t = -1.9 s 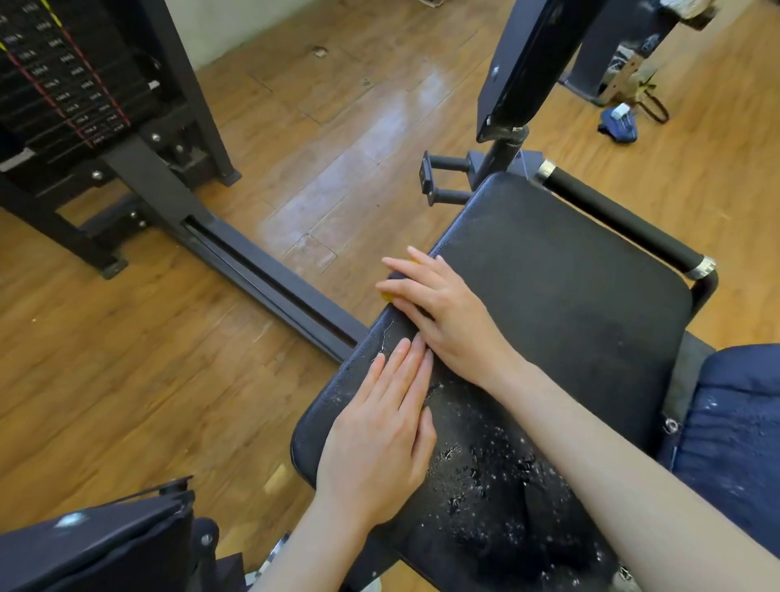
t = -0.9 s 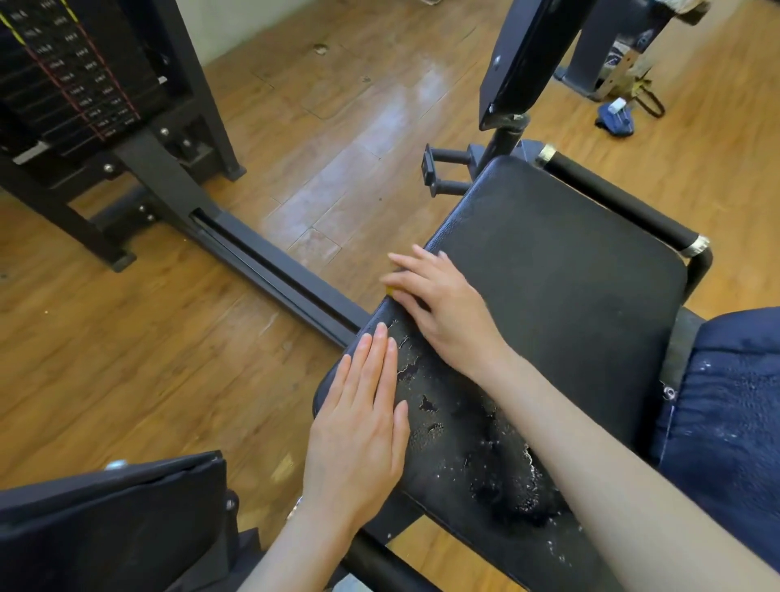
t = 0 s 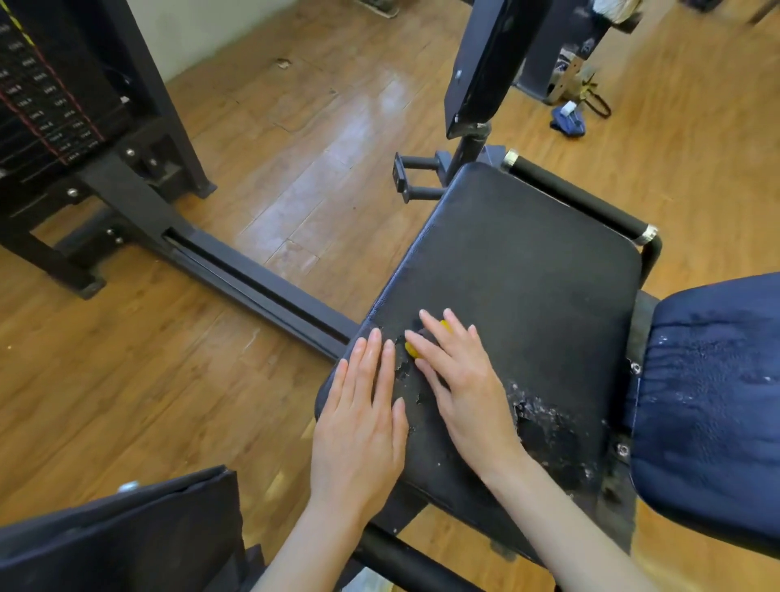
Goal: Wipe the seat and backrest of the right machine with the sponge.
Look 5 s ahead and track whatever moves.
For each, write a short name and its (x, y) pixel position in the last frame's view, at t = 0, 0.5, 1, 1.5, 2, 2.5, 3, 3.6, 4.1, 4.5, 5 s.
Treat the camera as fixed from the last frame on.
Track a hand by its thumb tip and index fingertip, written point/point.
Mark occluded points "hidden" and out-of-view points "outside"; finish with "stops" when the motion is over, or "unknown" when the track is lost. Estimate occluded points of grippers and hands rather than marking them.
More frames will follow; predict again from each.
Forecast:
yellow sponge with black grip: (427, 342) (460, 313) (475, 373) (500, 369) (516, 389) (528, 423) (570, 394) (581, 412) (594, 395) (570, 480) (559, 516)
left hand: (396, 396)/(381, 346) (429, 415)/(420, 361) (428, 414)/(421, 361) (429, 416)/(422, 361) (470, 434)/(468, 379) stops
right hand: (420, 361)/(406, 334) (454, 320)/(449, 294) (470, 384)/(478, 350) (497, 374)/(513, 344) (510, 400)/(529, 367) (523, 437)/(544, 402) (575, 437)/(575, 390) (570, 446)/(598, 408) (596, 420)/(618, 386) (553, 491)/(584, 457) (548, 519)/(571, 482)

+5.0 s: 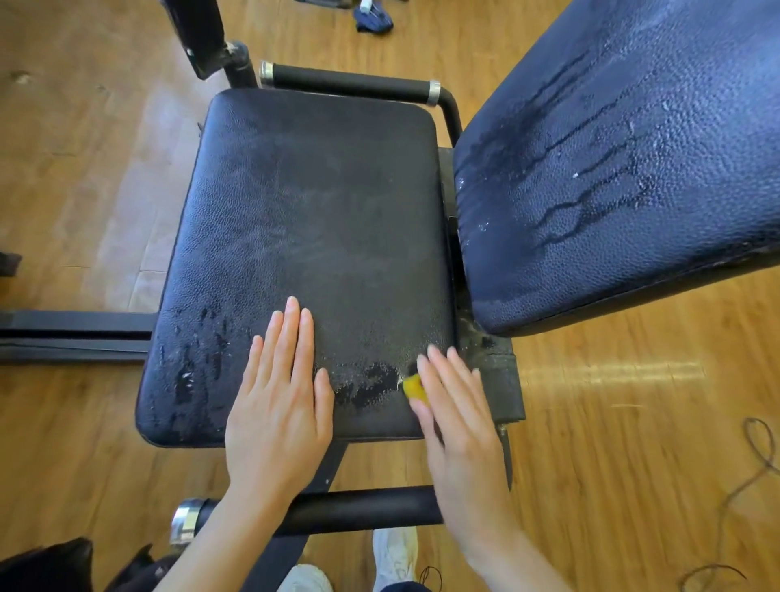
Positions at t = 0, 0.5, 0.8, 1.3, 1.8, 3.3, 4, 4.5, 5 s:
yellow sponge with black grip: (424, 388) (408, 359) (399, 342) (374, 427) (350, 351) (287, 298) (218, 324) (233, 349) (179, 305)
left hand: (318, 366)/(299, 314) (317, 366)/(300, 313) (319, 365)/(300, 311) (274, 401)/(249, 347) (273, 399)/(247, 346) (256, 402)/(236, 350) (255, 412)/(211, 367) (243, 417)/(195, 374) (244, 424)/(190, 385)
right hand: (416, 396)/(424, 353) (402, 384)/(398, 345) (394, 363)/(391, 326) (369, 452)/(360, 409) (345, 371)/(341, 334) (288, 320)/(277, 290) (224, 335)/(208, 314) (243, 360)/(216, 346) (180, 312)/(171, 307)

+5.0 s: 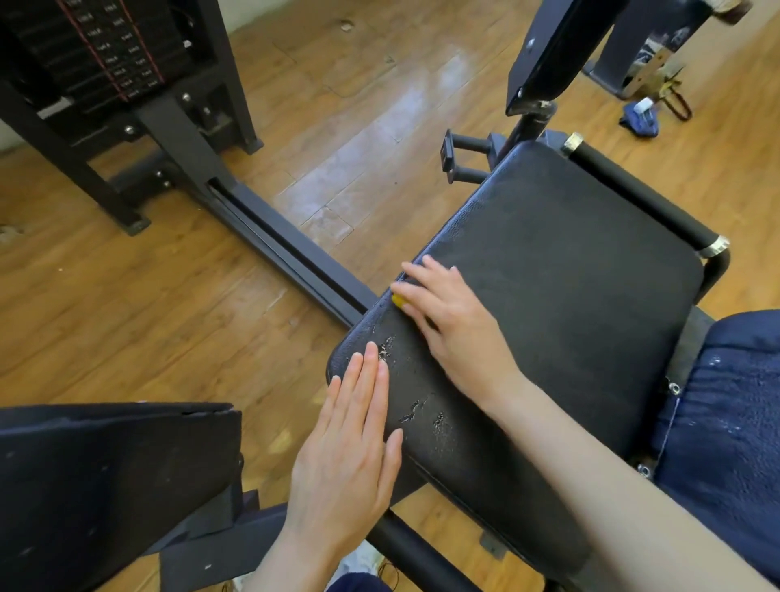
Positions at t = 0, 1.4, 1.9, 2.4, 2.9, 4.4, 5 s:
yellow sponge with black grip: (409, 294) (391, 344) (426, 445) (329, 352) (377, 384) outside hidden
left hand: (395, 423)/(377, 359) (375, 468)/(354, 398) (358, 464)/(314, 397) (359, 465)/(307, 401) (358, 465)/(303, 403) outside/(587, 500) unknown
right hand: (411, 302)/(399, 289) (394, 358)/(381, 331) (422, 469)/(402, 433) (319, 364)/(312, 357) (373, 433)/(348, 411) outside unknown

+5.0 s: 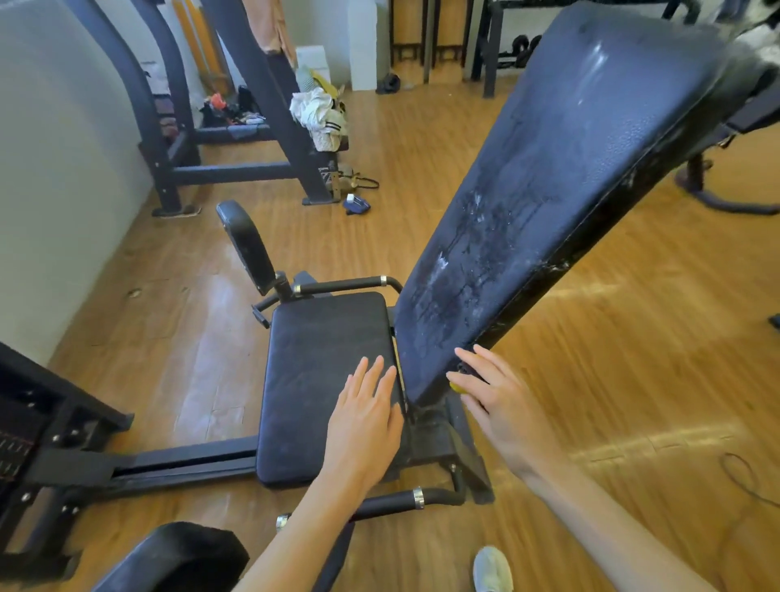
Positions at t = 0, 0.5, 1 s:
yellow sponge with black grip: (467, 380) (539, 344) (652, 266)
left hand: (397, 392)/(391, 351) (481, 337)/(466, 295) (551, 275)/(530, 226)
right hand: (466, 402)/(450, 379) (536, 368)/(516, 338) (659, 277)/(614, 271)

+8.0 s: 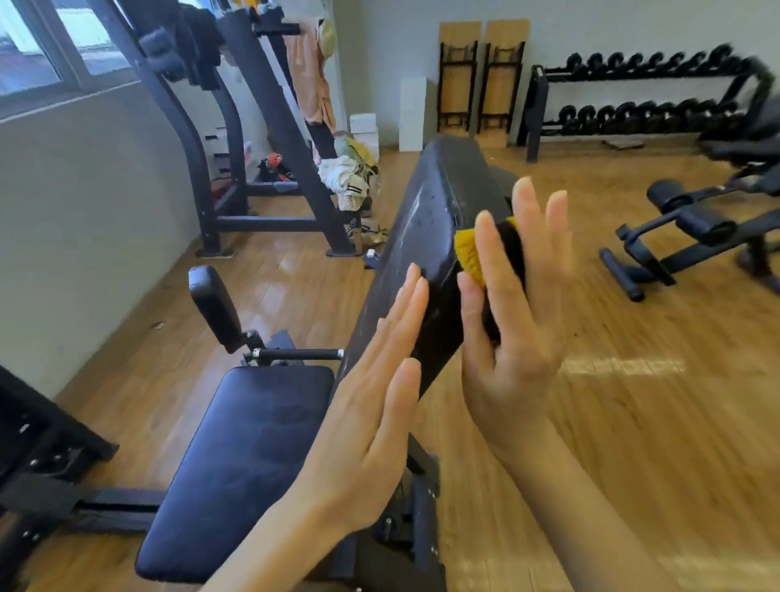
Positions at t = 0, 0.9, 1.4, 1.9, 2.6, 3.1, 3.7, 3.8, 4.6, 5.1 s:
yellow sponge with black grip: (490, 256) (483, 292) (454, 327) (446, 334) (428, 351) (426, 355) (440, 324) (419, 373) (424, 369) (428, 358)
left hand: (412, 354)/(414, 283) (435, 397)/(397, 327) (430, 371)/(388, 330) (431, 369)/(385, 330) (397, 396)/(392, 363) (403, 393)/(391, 363) (393, 404)/(383, 374) (394, 403)/(375, 372) (398, 415)/(369, 394) (401, 408)/(356, 389)
right hand: (463, 273)/(478, 220) (458, 302)/(475, 263) (440, 331)/(431, 299) (420, 354)/(414, 304) (424, 361)/(405, 338) (405, 380)/(393, 343) (425, 344)/(419, 307) (408, 390)/(389, 361) (409, 383)/(403, 356) (413, 373)/(399, 348)

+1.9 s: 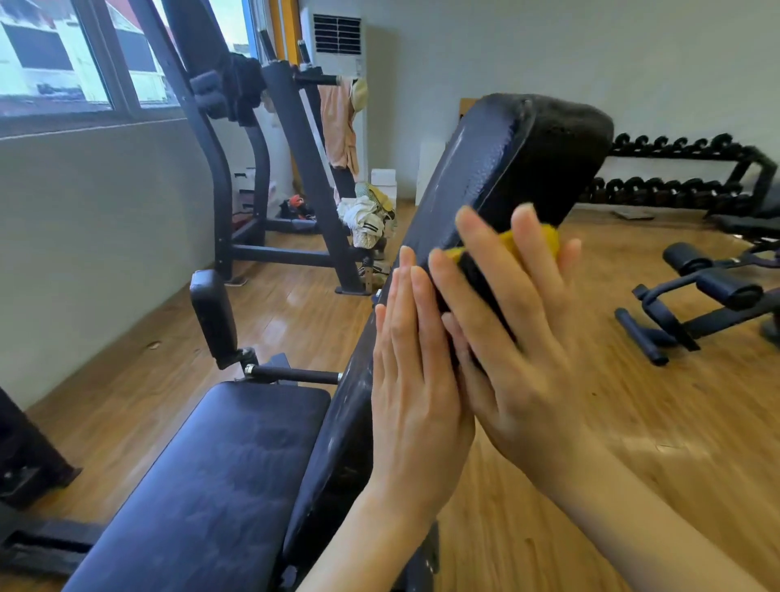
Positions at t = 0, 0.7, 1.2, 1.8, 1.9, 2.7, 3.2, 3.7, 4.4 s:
yellow sponge with black grip: (497, 262) (468, 296) (467, 295) (490, 249) (452, 329) (458, 327) (467, 310) (439, 361) (387, 380)
left hand: (461, 346)/(412, 271) (416, 377)/(416, 322) (424, 373)/(415, 324) (409, 390)/(402, 338) (411, 388)/(392, 338) (414, 407)/(382, 362) (417, 402)/(364, 362) (395, 447)/(360, 415) (393, 436)/(355, 401)
right hand: (462, 287)/(456, 225) (460, 314)/(440, 274) (436, 332)/(425, 276) (466, 282)/(464, 225) (435, 354)/(415, 310) (437, 348)/(433, 307) (443, 332)/(428, 297) (415, 383)/(392, 363) (371, 412)/(345, 384)

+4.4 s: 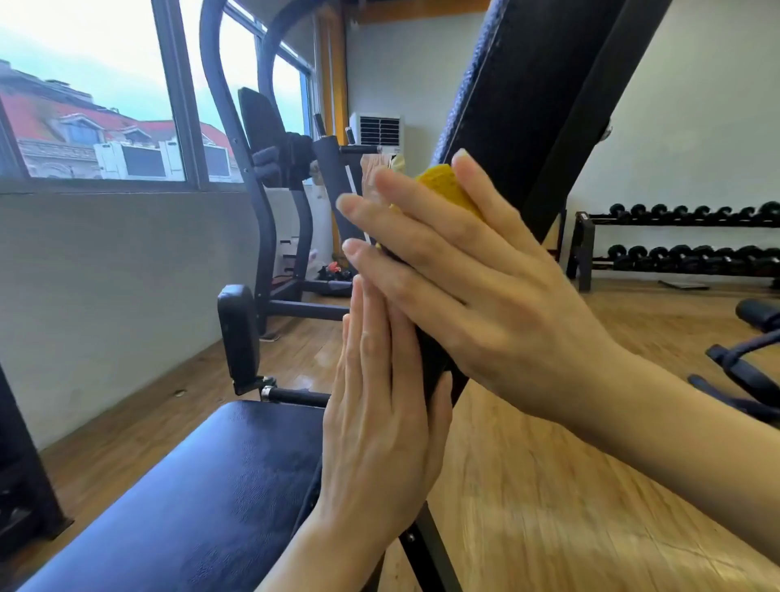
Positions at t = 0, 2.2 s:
yellow sponge with black grip: (436, 214) (435, 350)
left hand: (440, 360)/(388, 274) (392, 453)/(369, 391)
right hand: (411, 268)/(375, 228) (411, 373)/(382, 336)

